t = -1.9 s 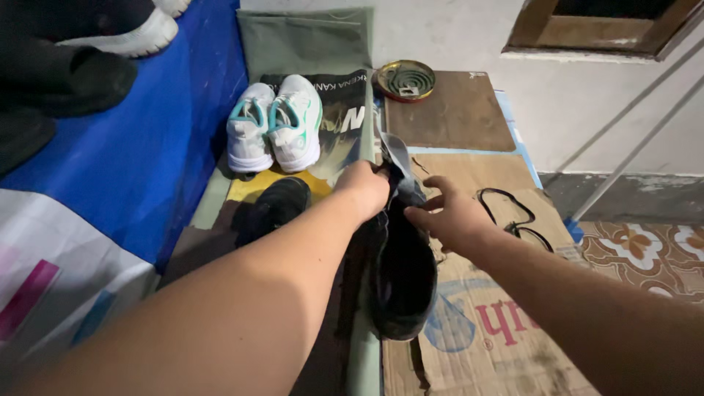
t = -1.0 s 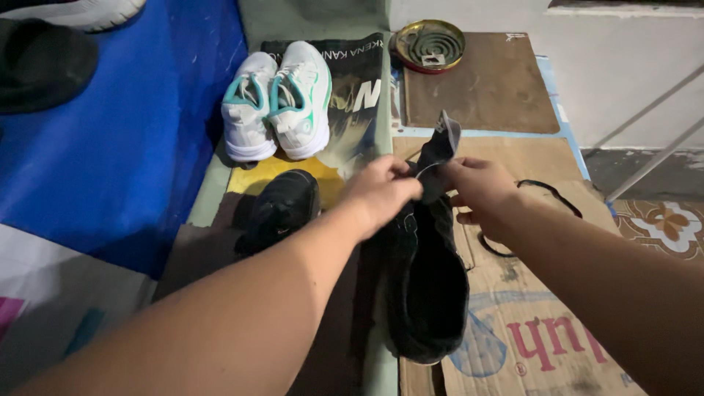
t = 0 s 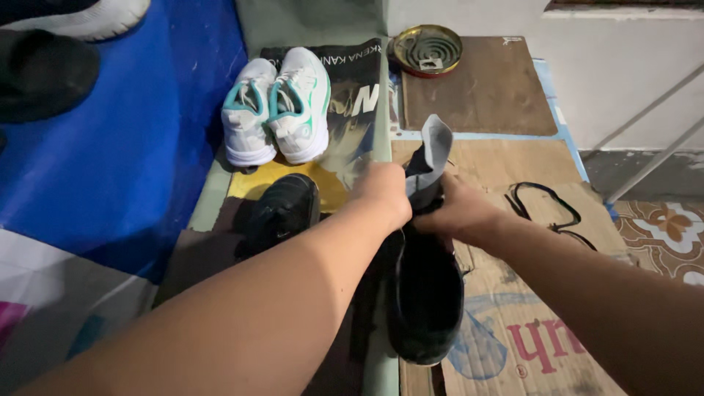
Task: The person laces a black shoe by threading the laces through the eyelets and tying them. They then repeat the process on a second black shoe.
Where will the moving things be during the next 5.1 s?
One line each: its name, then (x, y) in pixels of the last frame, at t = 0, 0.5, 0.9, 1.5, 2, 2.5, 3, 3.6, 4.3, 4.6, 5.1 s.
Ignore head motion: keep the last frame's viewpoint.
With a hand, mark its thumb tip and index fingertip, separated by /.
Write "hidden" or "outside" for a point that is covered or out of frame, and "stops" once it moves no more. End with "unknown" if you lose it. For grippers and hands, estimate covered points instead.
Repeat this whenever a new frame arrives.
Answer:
black sneaker: (425, 266) (426, 264) (430, 264) (418, 262) (424, 248) (424, 249) (421, 245) (412, 195) (422, 148) (422, 144) (424, 118)
left hand: (393, 205)/(392, 188) (398, 205)/(394, 185) (399, 192)/(401, 182) (396, 219)/(397, 194) (384, 240)/(376, 211) (397, 275)/(392, 253) (408, 316)/(403, 300) (391, 272)/(387, 256) (406, 170)/(395, 171) (407, 161)/(394, 135) (294, 174)/(303, 170)
right hand: (421, 226)/(426, 192) (430, 211)/(426, 195) (427, 199)/(431, 190) (423, 265)/(413, 232) (453, 231)/(453, 228) (459, 254)/(460, 247) (457, 303)/(453, 271) (450, 261)/(439, 247) (451, 168)/(445, 170) (452, 158)/(443, 149) (380, 181)/(384, 162)

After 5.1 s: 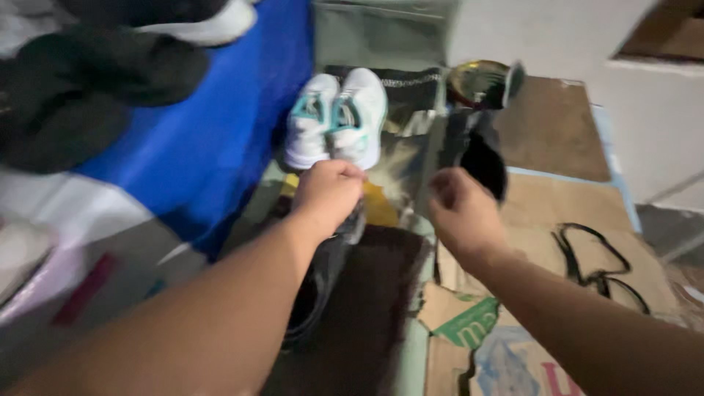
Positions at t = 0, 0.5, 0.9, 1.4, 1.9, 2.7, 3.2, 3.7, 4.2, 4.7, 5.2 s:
black sneaker: (477, 145) (477, 145) (477, 145) (477, 145) (477, 145) (494, 137) (558, 144) (560, 151) stops
black sneaker: (324, 264) (319, 233) (350, 264) (465, 320) (469, 306) (487, 259) (487, 259) (487, 259) (482, 309) (478, 319) (477, 329)
black shoelace: hidden (322, 210) (344, 241) (463, 283) (470, 263) hidden hidden hidden (475, 256) (475, 275) (477, 277)
left hand: (355, 184)/(362, 182) (283, 264)/(284, 247) (329, 306)/(319, 283) (452, 360)/(430, 269) (457, 333)/(446, 261) (474, 164)/(465, 172) (538, 167)/(541, 155) (474, 217)/(457, 218) (488, 309)/(444, 271) (468, 304)/(446, 292) (472, 313)/(440, 288)
right hand: (434, 200)/(438, 184) (316, 261)/(337, 218) (380, 276)/(389, 230) (496, 337)/(504, 295) (500, 312)/(500, 278) (525, 169)/(517, 182) (587, 172)/(579, 189) (506, 221)/(508, 218) (495, 279)/(495, 260) (488, 313)/(498, 280) (499, 300)/(497, 295)

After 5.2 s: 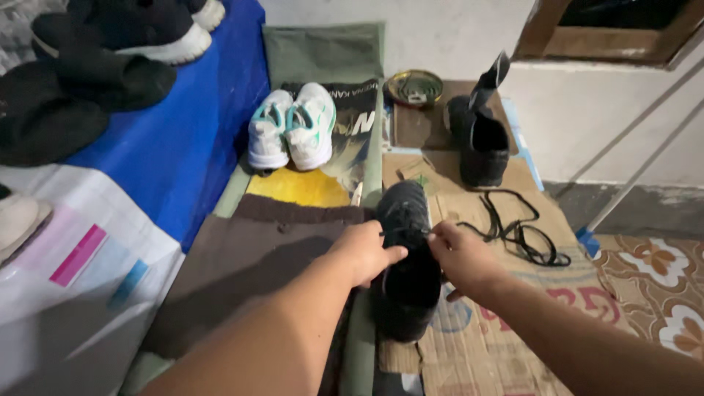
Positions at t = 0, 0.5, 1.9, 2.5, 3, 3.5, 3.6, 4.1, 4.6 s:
black sneaker: (408, 260) (406, 257) (406, 230) (412, 226) (411, 223) stops
black shoelace: (410, 225) (431, 199) (414, 199) (367, 176) (408, 197) (440, 216) (441, 217) (413, 197) (412, 195)
left hand: (406, 252)/(383, 241) (397, 248)/(388, 193) (391, 228)/(409, 218) (327, 142)/(326, 144) (394, 210)/(387, 197) (398, 229)/(405, 203) (399, 228)/(409, 205) (399, 221)/(408, 210) (403, 229)/(401, 206)
right hand: (429, 243)/(431, 243) (469, 161)/(443, 170) (422, 240)/(430, 220) (436, 244)/(435, 206) (424, 223)/(426, 204) (516, 195)/(516, 210) (503, 224)/(524, 241) (434, 233)/(422, 205) (435, 232)/(431, 212)

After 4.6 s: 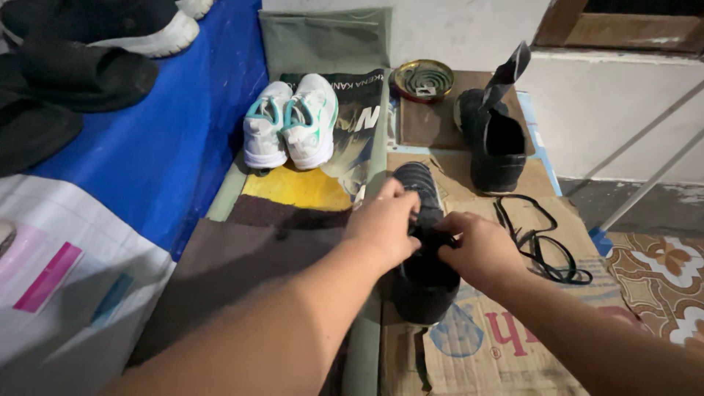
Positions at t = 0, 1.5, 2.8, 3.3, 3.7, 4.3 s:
black shoelace: (421, 211) (347, 199) (347, 198) (350, 205) (419, 211) (440, 222)
left hand: (411, 248)/(409, 223) (429, 228)/(428, 233) (442, 233)/(433, 227) (417, 226)/(423, 219) (420, 227)/(388, 210) (407, 252)/(387, 240)
right hand: (445, 252)/(441, 229) (441, 248)/(441, 234) (447, 238)/(464, 224) (447, 244)/(453, 238) (449, 246)/(440, 216) (466, 212)/(464, 216)

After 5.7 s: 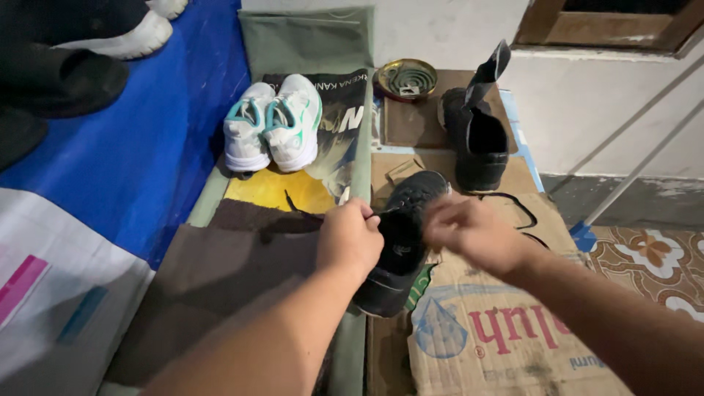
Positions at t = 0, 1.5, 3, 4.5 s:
black shoelace: (416, 204) (437, 256) (434, 209) (414, 211)
left hand: (374, 220)/(368, 218) (367, 216)/(359, 218) (388, 218)/(380, 219) (391, 223)/(384, 223)
right hand: (433, 240)/(430, 248) (500, 263)/(490, 255) (473, 189)/(466, 200) (420, 220)/(421, 206)

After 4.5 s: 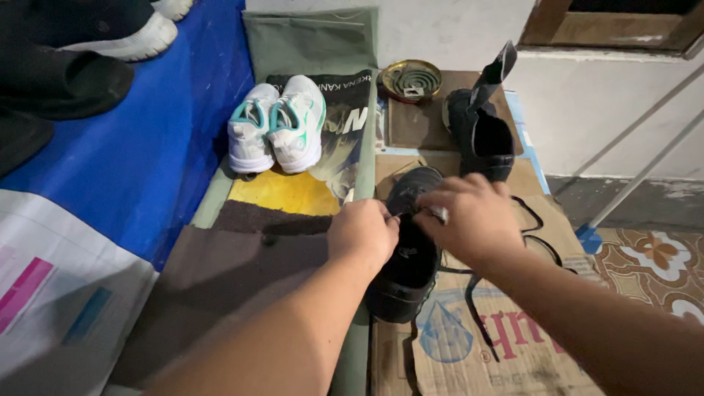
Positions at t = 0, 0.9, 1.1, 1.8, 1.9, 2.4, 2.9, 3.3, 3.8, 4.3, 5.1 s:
black sneaker: (408, 244) (408, 239) (410, 241) (424, 234) (423, 235) (421, 243) (413, 244) (422, 244) (422, 239) (422, 239) (412, 245)
black shoelace: (420, 209) (450, 235) (458, 245) (433, 205) (432, 207) (432, 209) (412, 205) (429, 211) (427, 208) (429, 201) (409, 204)
left hand: (396, 221)/(389, 222) (389, 216)/(382, 218) (395, 219)/(385, 220) (410, 224)/(424, 222) (402, 226)/(414, 219) (429, 210)/(416, 206) (375, 198)/(363, 194) (436, 233)/(431, 221) (406, 203)/(415, 203) (426, 222)/(434, 218) (370, 198)/(379, 201)
right hand: (426, 218)/(427, 204) (477, 233)/(467, 220) (519, 207)/(532, 197) (454, 235)/(462, 227) (456, 236)/(460, 229) (440, 238)/(447, 233) (444, 239)/(446, 235) (449, 235)/(447, 235) (456, 236)/(456, 238) (450, 231)/(449, 234) (444, 236)/(446, 239)

